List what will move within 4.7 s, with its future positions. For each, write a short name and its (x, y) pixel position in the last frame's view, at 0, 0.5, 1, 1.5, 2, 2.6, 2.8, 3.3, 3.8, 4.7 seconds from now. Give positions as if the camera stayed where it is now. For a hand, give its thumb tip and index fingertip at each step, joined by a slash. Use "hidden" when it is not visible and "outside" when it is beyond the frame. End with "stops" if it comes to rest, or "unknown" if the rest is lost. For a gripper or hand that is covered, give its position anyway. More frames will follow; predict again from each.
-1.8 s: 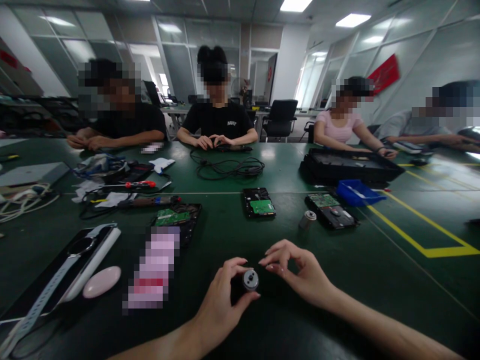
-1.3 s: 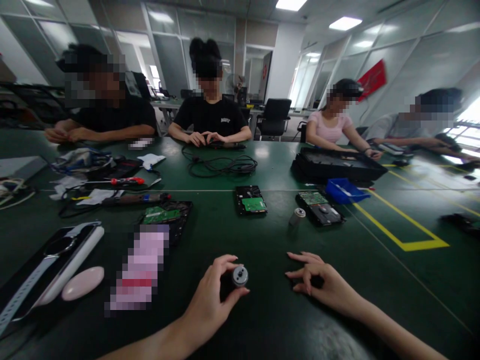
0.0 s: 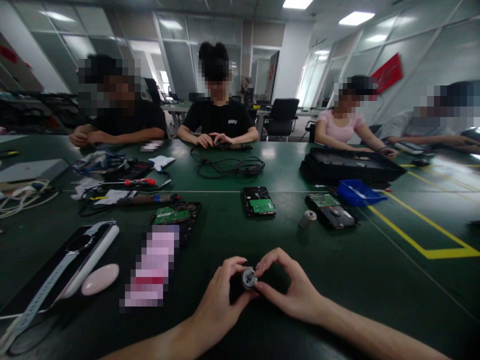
left hand: (249, 290)/(246, 263) (241, 296)/(249, 265) (246, 278)/(250, 272) (247, 273)/(248, 273) (202, 294)/(202, 290) (233, 277)/(236, 271) (244, 276)/(249, 270) (246, 278)/(251, 274) (248, 281)/(251, 270) (255, 294)/(247, 265)
right hand: (260, 284)/(263, 272) (254, 299)/(249, 268) (251, 297)/(245, 272) (250, 299)/(246, 274) (251, 298)/(246, 273) (251, 298)/(246, 274) (251, 298)/(247, 275) (251, 298)/(246, 274) (253, 298)/(247, 274) (251, 284)/(244, 277)

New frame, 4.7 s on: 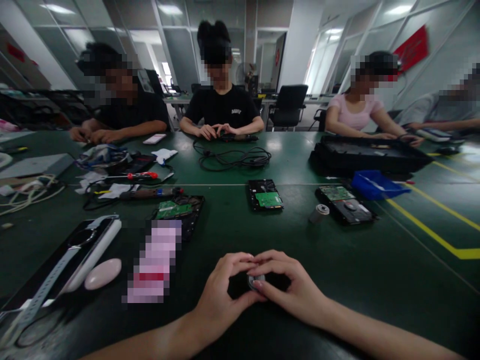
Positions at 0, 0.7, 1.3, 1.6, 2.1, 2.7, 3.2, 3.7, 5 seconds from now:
right hand: (257, 284)/(250, 276) (251, 281)/(256, 278) (260, 281)/(259, 277) (277, 264)/(281, 260) (325, 284)/(324, 282) (275, 277)/(275, 271) (260, 280)/(264, 272) (257, 280)/(262, 273) (257, 283)/(254, 275)

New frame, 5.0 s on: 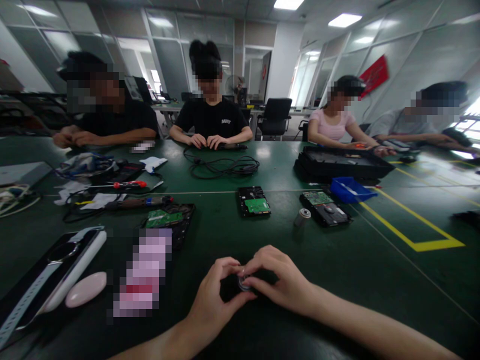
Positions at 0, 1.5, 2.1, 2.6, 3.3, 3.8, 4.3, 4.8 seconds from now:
left hand: (249, 293)/(238, 266) (253, 297)/(250, 274) (250, 295)/(251, 274) (251, 293)/(251, 271) (245, 291)/(243, 260) (242, 278)/(243, 271) (198, 273)/(195, 271) (191, 290)/(192, 280)
right hand: (246, 284)/(243, 277) (248, 275)/(246, 275) (248, 281)/(248, 286) (245, 282)/(249, 282) (249, 278)/(249, 282) (248, 298)/(240, 272) stops

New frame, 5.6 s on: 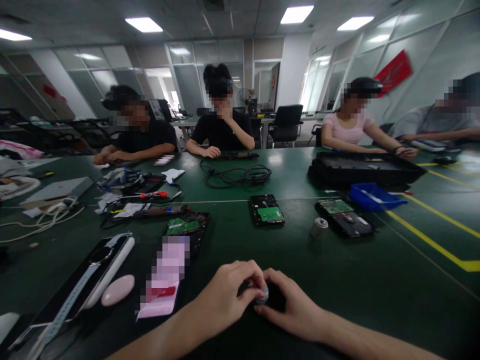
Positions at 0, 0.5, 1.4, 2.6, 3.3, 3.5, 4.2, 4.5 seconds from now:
left hand: (259, 291)/(264, 290) (267, 310)/(256, 266) (267, 307)/(261, 272) (266, 309)/(259, 270) stops
right hand: (261, 311)/(255, 289) (275, 314)/(259, 277) (259, 291)/(250, 285) (260, 293)/(249, 288) (320, 302)/(307, 287) (317, 301)/(306, 290) (262, 289)/(285, 301) (259, 297)/(283, 293)

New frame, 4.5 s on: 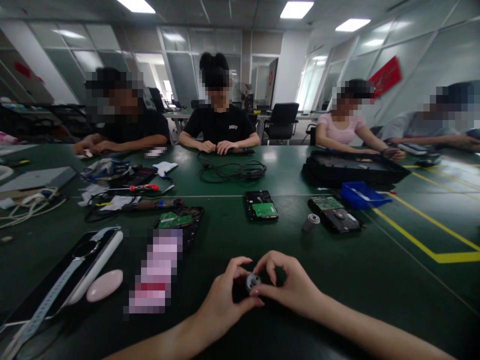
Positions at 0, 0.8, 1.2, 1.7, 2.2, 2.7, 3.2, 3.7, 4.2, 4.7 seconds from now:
left hand: (262, 302)/(252, 264) (262, 303)/(252, 264) (248, 288)/(248, 265) (252, 277)/(252, 274) (200, 286)/(203, 279) (244, 279)/(249, 273) (256, 294)/(248, 264) (256, 297)/(249, 266) stops
right hand: (254, 290)/(276, 286) (257, 280)/(278, 287) (256, 307)/(259, 272) (251, 303)/(247, 279) (252, 302)/(245, 277) (251, 302)/(245, 277) (266, 296)/(255, 261) (252, 284)/(247, 284) (252, 283)/(249, 286) (261, 278)/(255, 277)

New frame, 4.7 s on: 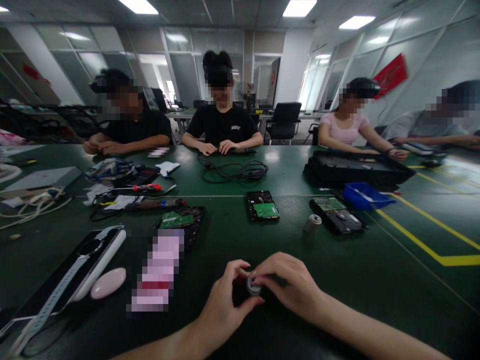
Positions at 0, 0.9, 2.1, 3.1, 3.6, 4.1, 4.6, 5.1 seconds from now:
left hand: (258, 298)/(250, 268) (258, 298)/(250, 267) (254, 278)/(251, 275) (238, 279)/(241, 273) (253, 285)/(255, 273) (257, 297)/(251, 263) (257, 299)/(253, 263) (259, 300)/(261, 274)
right hand: (261, 277)/(255, 277) (290, 279)/(300, 287) (249, 306)/(250, 281) (250, 304)/(248, 280) (253, 302)/(250, 282) (262, 287)/(250, 277) (254, 286)/(251, 285) (287, 277)/(283, 276)

